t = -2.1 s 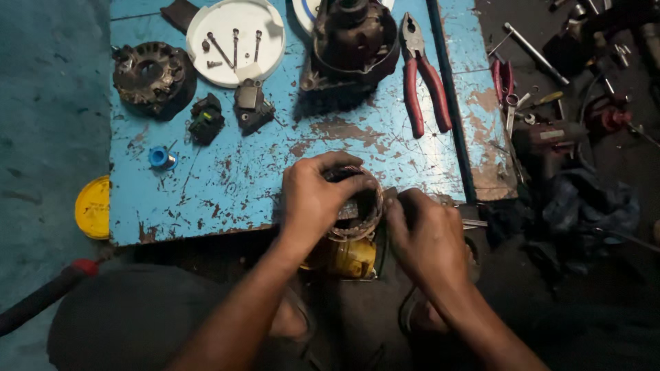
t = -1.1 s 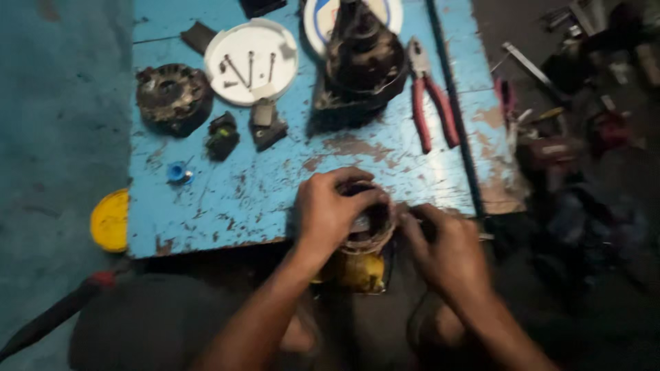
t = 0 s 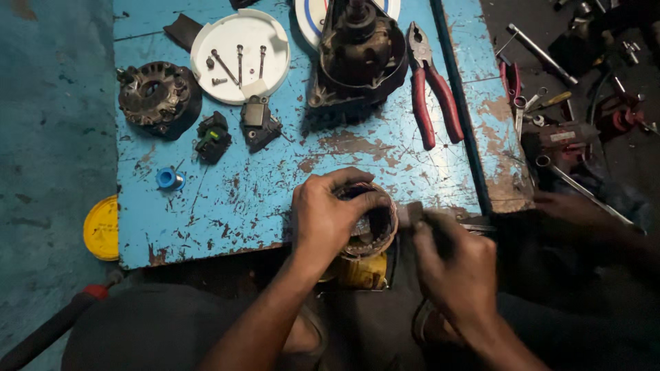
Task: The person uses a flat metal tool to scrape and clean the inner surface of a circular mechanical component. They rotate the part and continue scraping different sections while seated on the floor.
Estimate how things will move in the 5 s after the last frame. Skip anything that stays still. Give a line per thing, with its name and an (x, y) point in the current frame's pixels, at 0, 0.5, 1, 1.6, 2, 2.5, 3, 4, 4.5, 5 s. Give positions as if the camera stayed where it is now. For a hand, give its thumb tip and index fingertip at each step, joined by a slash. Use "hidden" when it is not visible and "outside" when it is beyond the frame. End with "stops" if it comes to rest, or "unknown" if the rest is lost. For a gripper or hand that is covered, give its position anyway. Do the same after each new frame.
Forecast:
flat metal scraper blade: (417, 217) (403, 206) (402, 211) (414, 217) (400, 202) (402, 203) (398, 198) (396, 191) (395, 202) (441, 198)
left hand: (383, 196)/(370, 180) (384, 195)/(371, 179) (382, 196)/(370, 179) (381, 196)/(368, 179) (381, 193)/(370, 177) (381, 193)/(368, 176) (383, 191)/(370, 175) (377, 191)/(367, 175) (378, 189)/(364, 173) (372, 188)/(369, 177)
right hand: (421, 226)/(424, 214) (407, 214)/(413, 200) (411, 227)/(417, 211) (418, 223)/(422, 208) (406, 211)/(409, 199) (405, 212)/(411, 203) (401, 206)/(407, 191) (401, 202)/(403, 187) (398, 200)/(401, 189) (449, 210)/(452, 204)

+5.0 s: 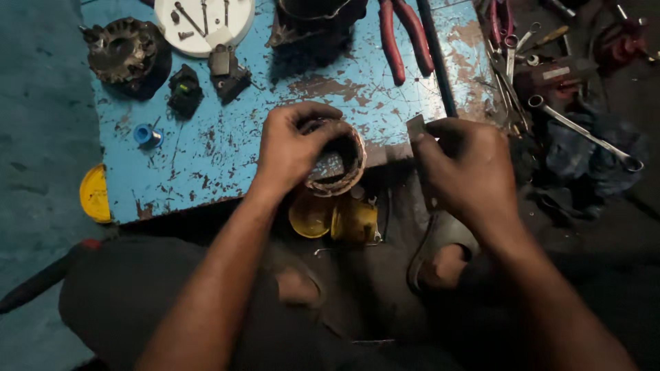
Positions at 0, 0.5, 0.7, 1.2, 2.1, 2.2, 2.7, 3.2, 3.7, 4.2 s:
copper-wound stator ring: (330, 158) (327, 151) (322, 149) (326, 147) (317, 140) (318, 142) (325, 144) (334, 151) (343, 157) (344, 161)
flat metal scraper blade: (418, 136) (434, 151) (448, 159) (469, 158) (476, 147) (471, 157) (453, 159) (413, 153) (451, 108) (381, 140)
left hand: (344, 128)/(342, 118) (329, 118)/(328, 110) (328, 118)/(325, 109) (330, 114)/(326, 105) (305, 111)/(302, 103) (304, 111)/(301, 104) (309, 111)/(303, 105) (376, 153)/(331, 103) (357, 205)/(368, 118) (370, 204)/(353, 103)
right hand: (424, 146)/(430, 144) (441, 139)/(450, 127) (452, 136)/(463, 123) (475, 136)/(485, 114) (488, 142)/(496, 121) (480, 143)/(496, 118) (456, 143)/(468, 122) (412, 140)/(422, 142) (467, 88)/(465, 87) (385, 150)/(393, 146)

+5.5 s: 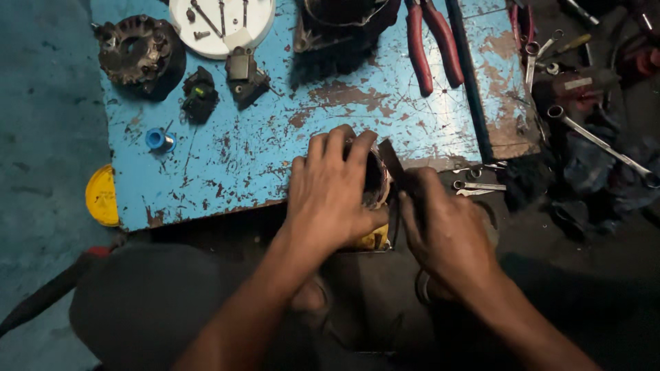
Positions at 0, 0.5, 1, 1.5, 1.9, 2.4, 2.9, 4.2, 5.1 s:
copper-wound stator ring: (356, 180) (352, 179) (354, 179) (355, 175) (358, 177) (360, 173) (368, 174) (357, 174) (358, 172)
flat metal scraper blade: (394, 168) (389, 171) (387, 157) (388, 150) (401, 162) (388, 141) (411, 164) (392, 149) (394, 150)
left hand: (381, 220)/(366, 130) (380, 219)/(373, 132) (381, 216)/(361, 126) (382, 206)/(356, 123) (382, 209)/(356, 128) (380, 214)/(359, 129) (387, 222)/(373, 122) (383, 214)/(361, 126) (382, 211)/(359, 127)
right hand: (404, 198)/(414, 179) (413, 231)/(409, 174) (408, 208)/(405, 161) (396, 194)/(401, 151) (414, 192)/(417, 170) (399, 174)/(411, 153) (423, 192)/(433, 180) (401, 171)/(411, 161) (403, 172)/(408, 165)

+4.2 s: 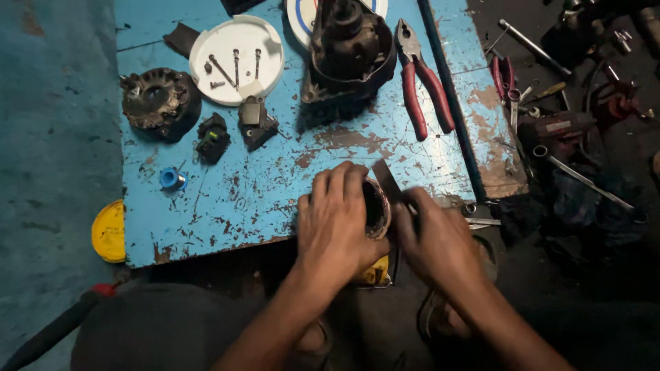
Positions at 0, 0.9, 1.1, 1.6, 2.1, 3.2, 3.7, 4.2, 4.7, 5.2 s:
copper-wound stator ring: (357, 210) (358, 209) (354, 207) (355, 209) (357, 211) (361, 213) (354, 211) (371, 242) (391, 237) (360, 184)
flat metal scraper blade: (388, 185) (390, 186) (384, 171) (386, 184) (389, 185) (447, 169) (470, 181) (515, 204) (526, 206) (505, 190)
left hand: (382, 247)/(359, 165) (380, 244)/(357, 166) (379, 245)/(357, 166) (379, 243)/(357, 164) (372, 243)/(356, 166) (377, 205)/(324, 145) (399, 240)/(374, 221) (386, 266)/(375, 244) (398, 239)/(403, 214) (335, 146)/(363, 151)
right hand: (397, 206)/(406, 197) (399, 207)/(403, 200) (395, 198)/(400, 193) (394, 205)/(404, 191) (394, 202)/(403, 190) (449, 199)/(463, 186) (453, 208)/(459, 201) (471, 228)/(477, 217) (467, 220)/(469, 222) (444, 204)/(448, 207)

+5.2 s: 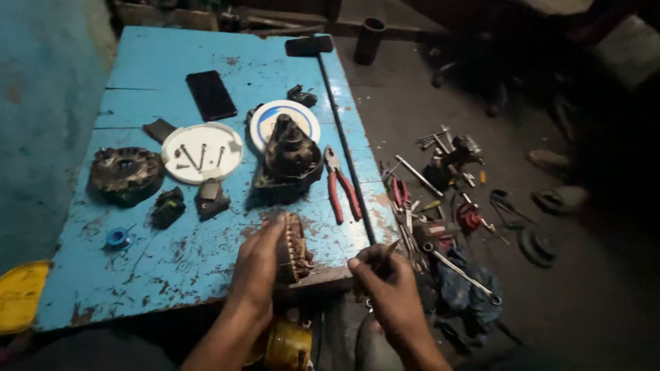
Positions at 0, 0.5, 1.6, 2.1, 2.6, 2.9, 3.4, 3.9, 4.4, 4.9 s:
copper-wound stator ring: (290, 248) (305, 253) (333, 297) (354, 217) (316, 240) (297, 245) (321, 269) (321, 268) (309, 259) (305, 255)
flat metal scraper blade: (387, 256) (382, 264) (379, 269) (396, 219) (312, 294) (318, 283) (380, 230) (379, 254) (324, 258) (313, 257)
left hand: (275, 218)/(294, 226) (289, 215)/(302, 260) (305, 218)/(329, 272) (328, 233)/(336, 254) (269, 216)/(301, 224) (256, 211)/(288, 220) (286, 224)/(308, 239) (290, 238)/(316, 246) (304, 242)/(321, 259) (298, 238)/(315, 253)
right hand: (349, 266)/(353, 270) (351, 268)/(353, 269) (367, 291)/(374, 263) (366, 231)/(366, 224) (321, 295)/(316, 258) (320, 291)/(325, 261) (381, 243)/(383, 235) (366, 245)/(368, 230) (335, 266)/(326, 253) (325, 275)/(311, 250)

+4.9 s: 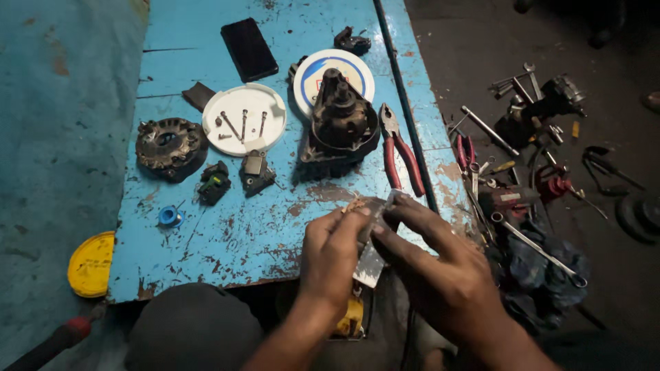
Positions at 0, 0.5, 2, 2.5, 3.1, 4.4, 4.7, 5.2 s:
copper-wound stator ring: (366, 232) (374, 231) (395, 246) (402, 239) (420, 263) (391, 249) (381, 245) (384, 248)
flat metal scraper blade: (378, 238) (392, 235) (428, 242) (447, 219) (474, 230) (478, 212) (410, 244) (401, 253)
left hand: (358, 213)/(377, 229) (348, 204)/(365, 207) (366, 239)/(384, 233) (376, 242)/(399, 239) (392, 265)/(414, 273) (343, 224)/(376, 229) (345, 222)/(366, 241) (364, 222)/(379, 248)
right hand: (392, 258)/(378, 230) (379, 300)/(396, 231) (405, 267)/(472, 193) (414, 255)/(485, 190) (466, 267)/(535, 211) (472, 234)/(531, 173) (397, 299)/(453, 199) (391, 320)/(420, 224)

